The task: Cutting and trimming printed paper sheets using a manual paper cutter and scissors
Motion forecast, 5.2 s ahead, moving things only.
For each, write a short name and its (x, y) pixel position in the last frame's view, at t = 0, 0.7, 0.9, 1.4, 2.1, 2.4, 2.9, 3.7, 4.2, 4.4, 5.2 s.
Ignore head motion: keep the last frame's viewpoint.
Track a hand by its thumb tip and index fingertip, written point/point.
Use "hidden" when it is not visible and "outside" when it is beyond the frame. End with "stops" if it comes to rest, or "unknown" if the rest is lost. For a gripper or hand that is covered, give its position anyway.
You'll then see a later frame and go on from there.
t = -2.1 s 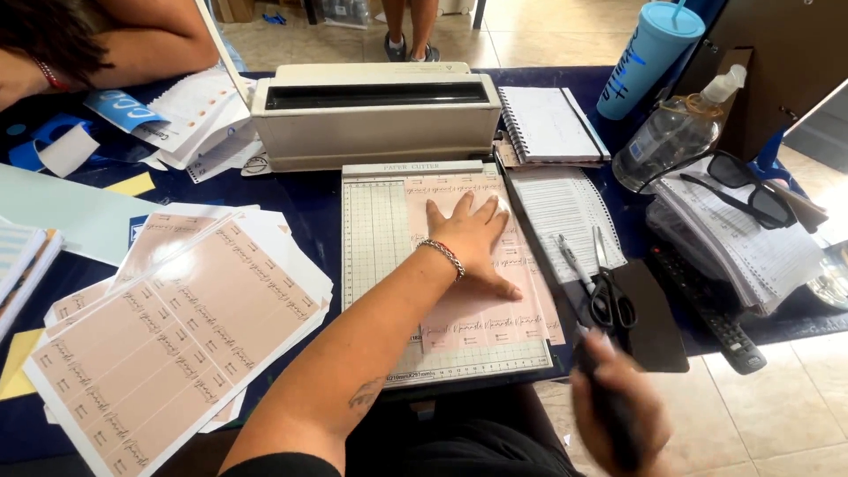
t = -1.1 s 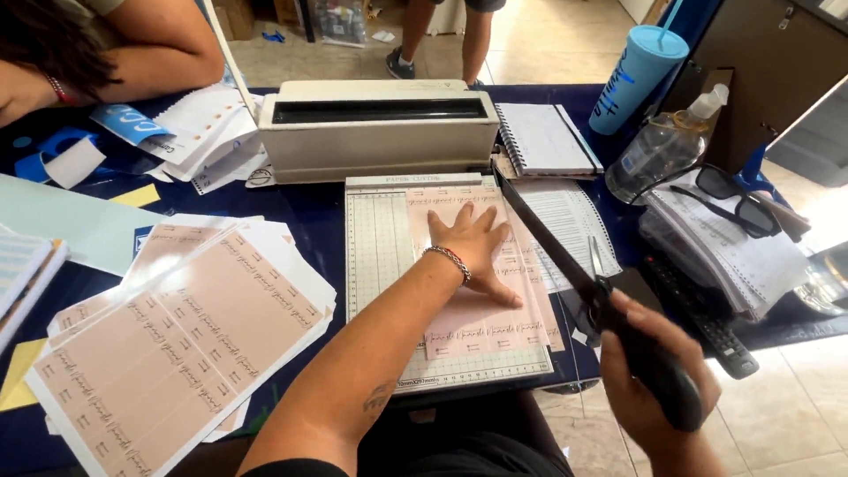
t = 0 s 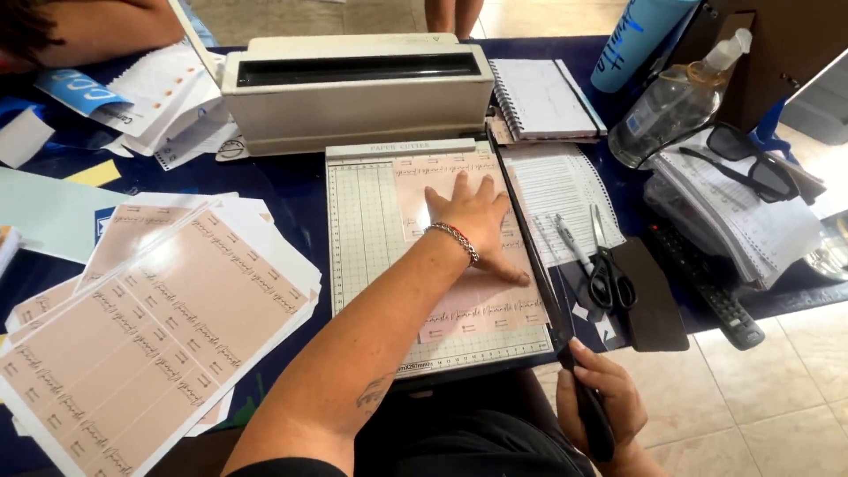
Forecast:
black paper cutter blade arm: (551, 307) (655, 208) (657, 168) (660, 155) (671, 157) (670, 158) (678, 165) (671, 174) (664, 175) (650, 182) (625, 236)
pink printed label sheet: (468, 245) (474, 246) (469, 244) (470, 239) (484, 243) (484, 243) (484, 243) (484, 243) (509, 243) (507, 243) (503, 237)
left hand: (533, 289)/(505, 205) (532, 277)/(499, 191) (535, 248)/(505, 184) (574, 218)/(541, 157) (598, 422)/(588, 410) (599, 417)/(628, 403) (595, 427)/(618, 422) (567, 326)/(561, 292) (523, 282)/(501, 196) stops
right hand: (565, 373)/(582, 378) (660, 228)/(705, 189) (668, 182)/(718, 136) (669, 161)/(716, 116) (675, 164)/(714, 122) (673, 169)/(713, 123) (666, 173)/(707, 130) (664, 185)/(703, 138) (657, 192)/(705, 143) (654, 203)/(700, 156) (636, 276)/(671, 231)

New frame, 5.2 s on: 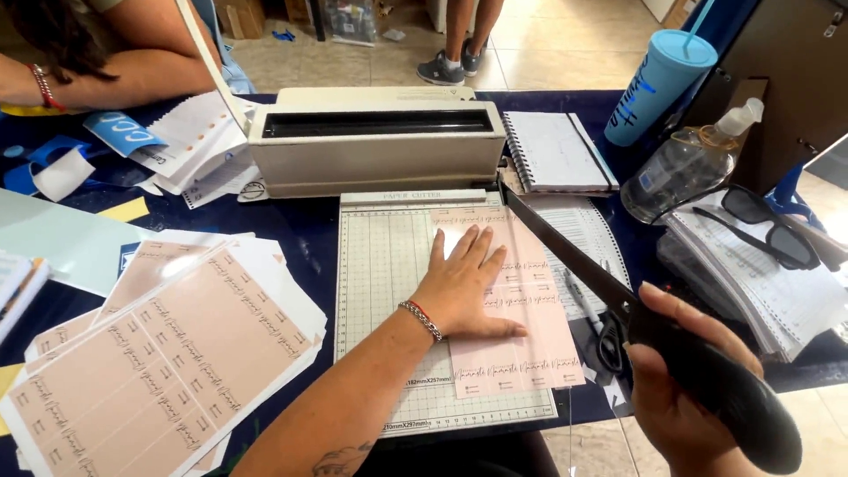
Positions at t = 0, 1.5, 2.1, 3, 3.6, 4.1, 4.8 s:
black paper cutter blade arm: (628, 310) (628, 317) (623, 323) (627, 326) (623, 330) (552, 370) (624, 318)
pink printed label sheet: (505, 298) (504, 299) (504, 297) (504, 298) (504, 300) (488, 304) (488, 299)
right hand: (638, 355)/(676, 309) (636, 365)/(674, 324) (632, 372)/(669, 334) (633, 375)/(673, 335) (631, 383)/(665, 345) (556, 446)/(575, 441) (637, 349)/(668, 318)

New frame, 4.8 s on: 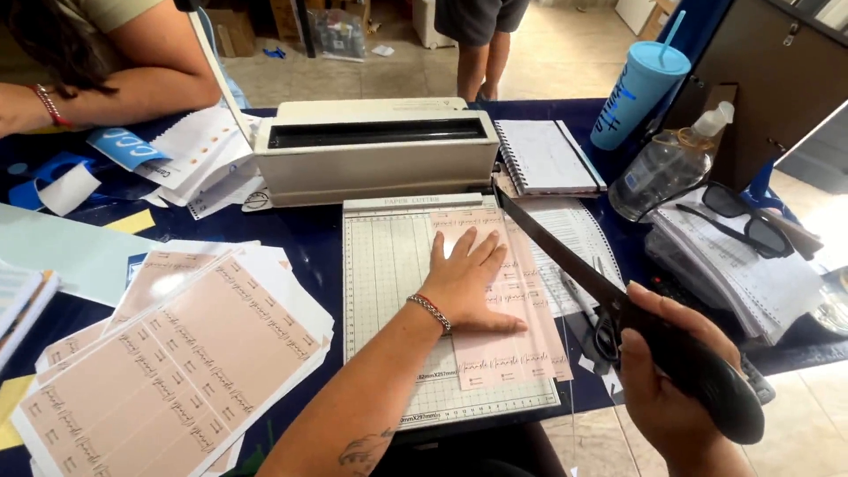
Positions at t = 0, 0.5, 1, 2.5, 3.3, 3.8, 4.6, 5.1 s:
black paper cutter blade arm: (619, 305) (616, 305) (612, 313) (595, 341) (645, 249) (633, 275) (628, 300) (625, 302)
pink printed label sheet: (490, 294) (489, 294) (490, 295) (489, 295) (521, 297) (522, 293) stops
right hand: (632, 333)/(659, 303) (630, 338)/(658, 309) (630, 348)/(662, 323) (600, 387)/(635, 367) (650, 265)/(694, 229) (644, 293)/(678, 271) (637, 329)/(673, 300) (636, 336)/(670, 307)

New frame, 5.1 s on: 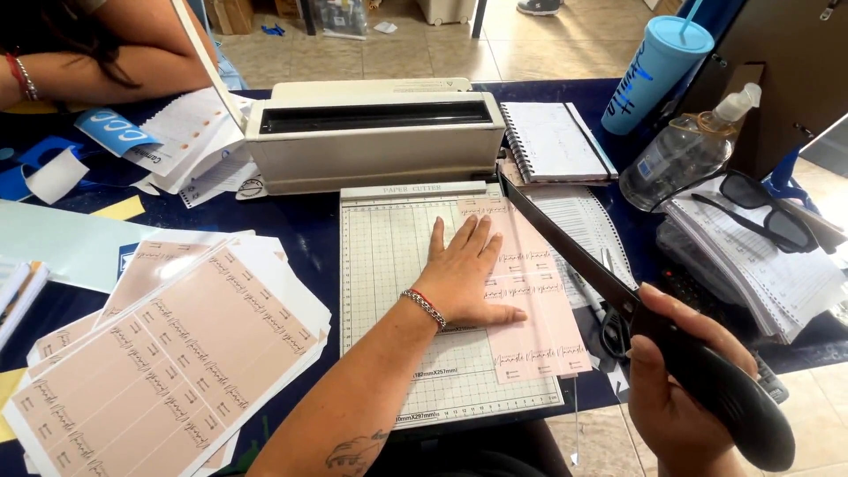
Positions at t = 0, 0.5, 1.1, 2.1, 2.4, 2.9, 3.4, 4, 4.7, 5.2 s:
black paper cutter blade arm: (631, 307) (630, 309) (632, 310) (627, 317) (573, 351) (609, 335) (624, 309) (623, 309) (623, 310) (594, 335)
right hand: (641, 344)/(679, 314) (641, 345)/(675, 316) (641, 345)/(674, 315) (637, 357)/(669, 323) (582, 427)/(603, 410) (616, 386)/(654, 365) (639, 341)/(656, 305) (639, 339)/(669, 313) (640, 339)/(672, 316) (611, 385)/(637, 367)

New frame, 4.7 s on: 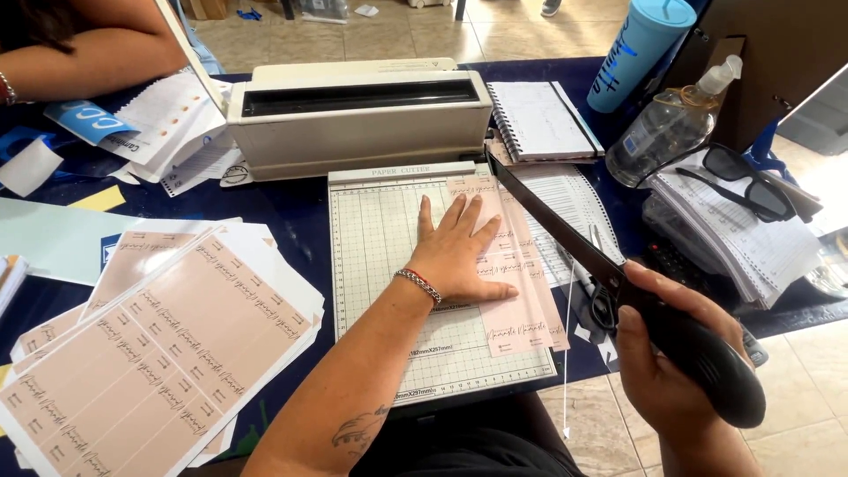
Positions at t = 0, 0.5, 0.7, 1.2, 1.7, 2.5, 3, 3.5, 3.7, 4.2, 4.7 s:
black paper cutter blade arm: (613, 278) (586, 305) (581, 309) (586, 309) (631, 244) (586, 304) (565, 318) (552, 322) (546, 325) (615, 279) (646, 194)
left hand: (518, 294)/(497, 219) (517, 298)/(497, 225) (518, 300)/(496, 228) (519, 302)/(500, 222) (520, 304)/(498, 210) (520, 305)/(499, 213) (517, 304)/(500, 215) (518, 304)/(500, 212) (519, 305)/(501, 210) (518, 298)/(500, 205) (549, 208)/(514, 197)
right hand: (630, 306)/(662, 282) (603, 352)/(628, 333) (596, 358)/(619, 345) (601, 359)/(622, 341) (645, 256)/(674, 230) (601, 354)/(624, 333) (580, 382)/(600, 369) (566, 391)/(584, 382) (558, 400)/(576, 387) (622, 320)/(646, 280) (663, 203)/(700, 164)

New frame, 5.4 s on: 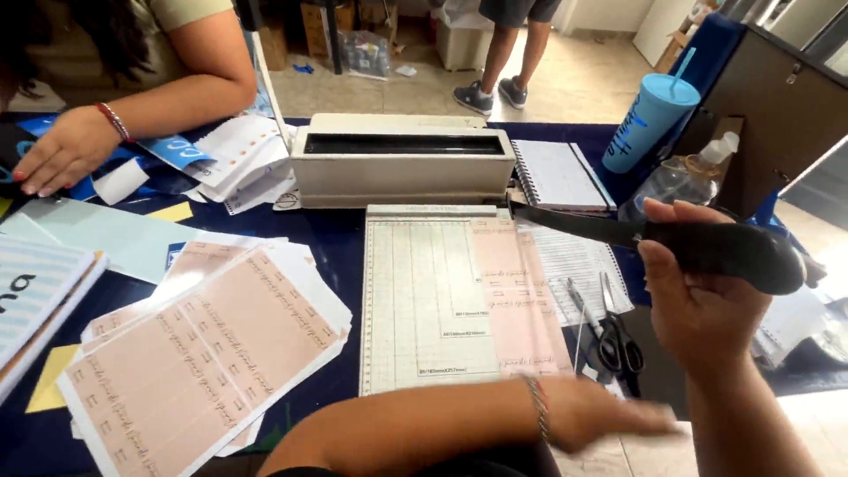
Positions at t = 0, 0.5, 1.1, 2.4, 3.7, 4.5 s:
black paper cutter blade arm: (649, 236) (644, 245) (629, 281) (624, 304) (556, 357) (625, 306)
pink printed label sheet: (513, 297) (534, 294) (533, 286) (536, 287) (525, 289) (541, 289)
left hand: (591, 430)/(678, 423) (528, 323)/(509, 249) (535, 320)/(513, 249) (536, 320)/(513, 249) (537, 323)/(516, 251) (533, 323)/(489, 273)
right hand: (651, 244)/(676, 213) (643, 256)/(662, 224) (637, 301)/(668, 275) (627, 333)/(654, 301) (562, 430)/(576, 423) (631, 332)/(666, 306)

